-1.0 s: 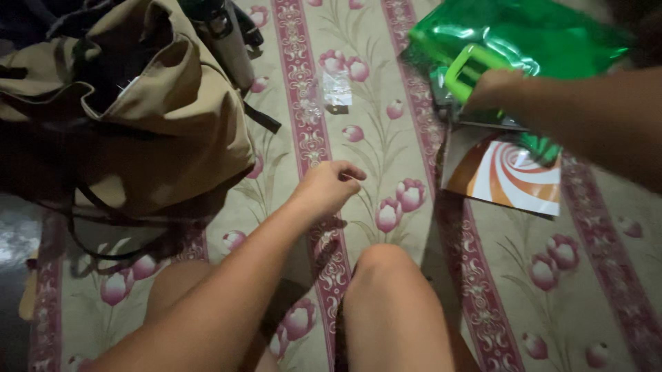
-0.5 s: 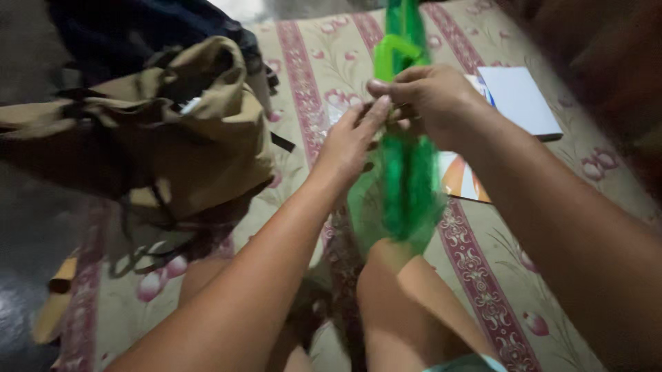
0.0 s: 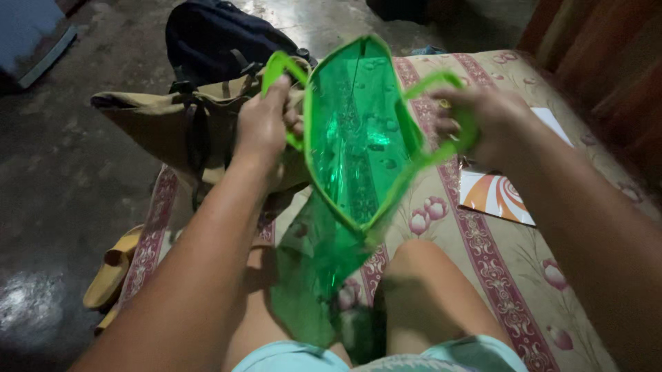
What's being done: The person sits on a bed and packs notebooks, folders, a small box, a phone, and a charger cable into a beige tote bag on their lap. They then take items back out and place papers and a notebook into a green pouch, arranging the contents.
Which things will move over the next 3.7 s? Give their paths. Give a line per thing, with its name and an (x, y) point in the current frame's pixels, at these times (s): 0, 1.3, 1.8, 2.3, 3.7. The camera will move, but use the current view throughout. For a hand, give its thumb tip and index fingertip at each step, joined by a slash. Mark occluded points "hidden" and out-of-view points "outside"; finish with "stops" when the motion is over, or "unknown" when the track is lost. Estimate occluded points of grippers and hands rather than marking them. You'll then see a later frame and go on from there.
translucent green pouch with handles: (354, 160) (410, 181) (412, 197) (372, 215) (365, 203)
white paper pad: (550, 125) (547, 122) (554, 95) (464, 82) (473, 82)
left hand: (291, 78)/(300, 98) (459, 158)/(447, 178) (421, 150)/(412, 166) (327, 107)/(338, 135) (362, 159)/(344, 129)
right hand: (447, 103)/(445, 110) (526, 167)/(541, 162) (618, 68)/(628, 53) (578, 27)/outside (526, 45)/(516, 21)

